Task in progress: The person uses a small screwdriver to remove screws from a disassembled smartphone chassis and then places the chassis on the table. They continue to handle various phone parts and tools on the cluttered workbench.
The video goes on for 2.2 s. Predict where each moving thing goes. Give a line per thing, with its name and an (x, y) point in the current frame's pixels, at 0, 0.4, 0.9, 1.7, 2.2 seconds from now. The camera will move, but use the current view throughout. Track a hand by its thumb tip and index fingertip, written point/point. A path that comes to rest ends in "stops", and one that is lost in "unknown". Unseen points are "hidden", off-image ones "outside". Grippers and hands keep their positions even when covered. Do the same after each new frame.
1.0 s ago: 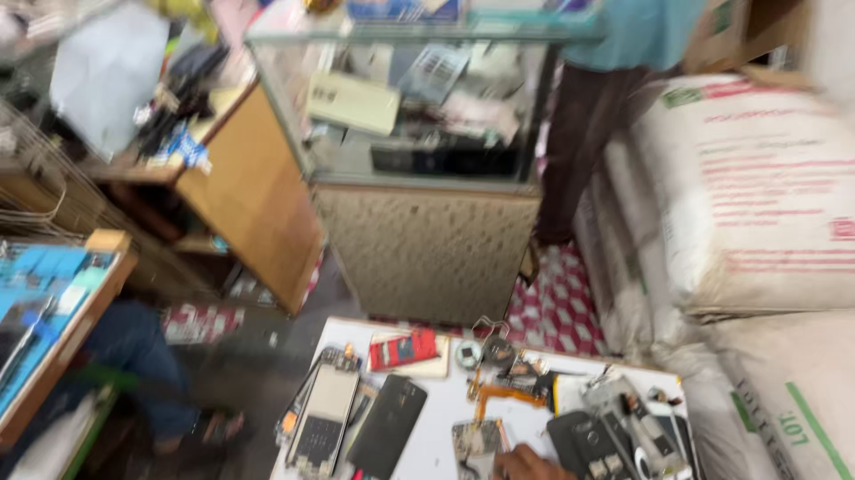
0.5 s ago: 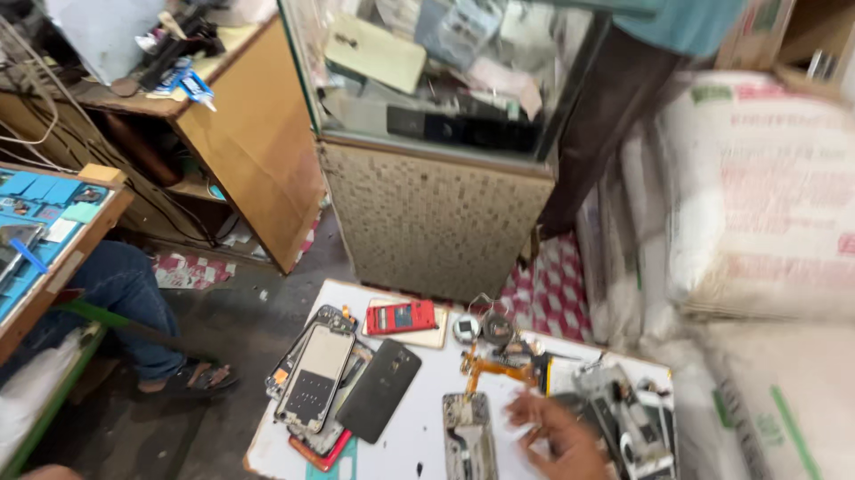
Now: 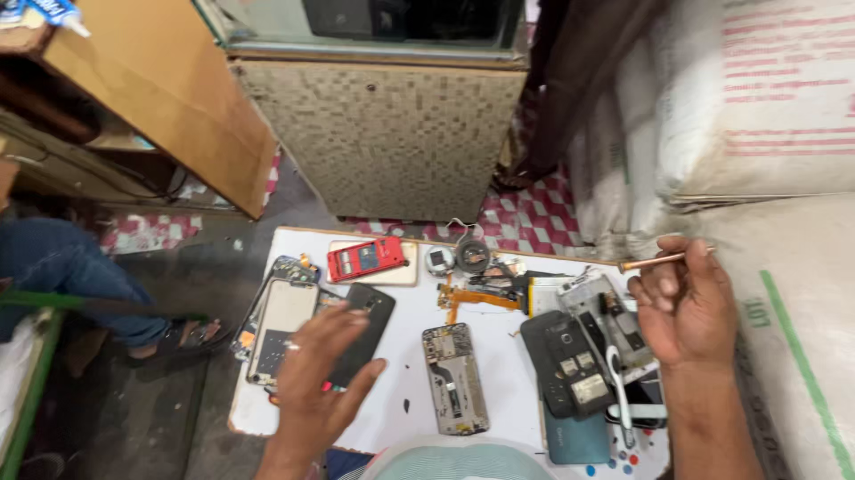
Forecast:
small thin screwdriver: (664, 259) (654, 307) (681, 313) (719, 321) (723, 320)
left hand: (383, 360)/(362, 323) (327, 315)/(303, 288) (289, 297)/(280, 283) (265, 295)/(286, 288) (272, 293)/(285, 285)
right hand: (702, 254)/(669, 259) (654, 235)/(625, 249) (736, 318)/(732, 302) (722, 324)/(721, 321) (725, 331)/(722, 325)

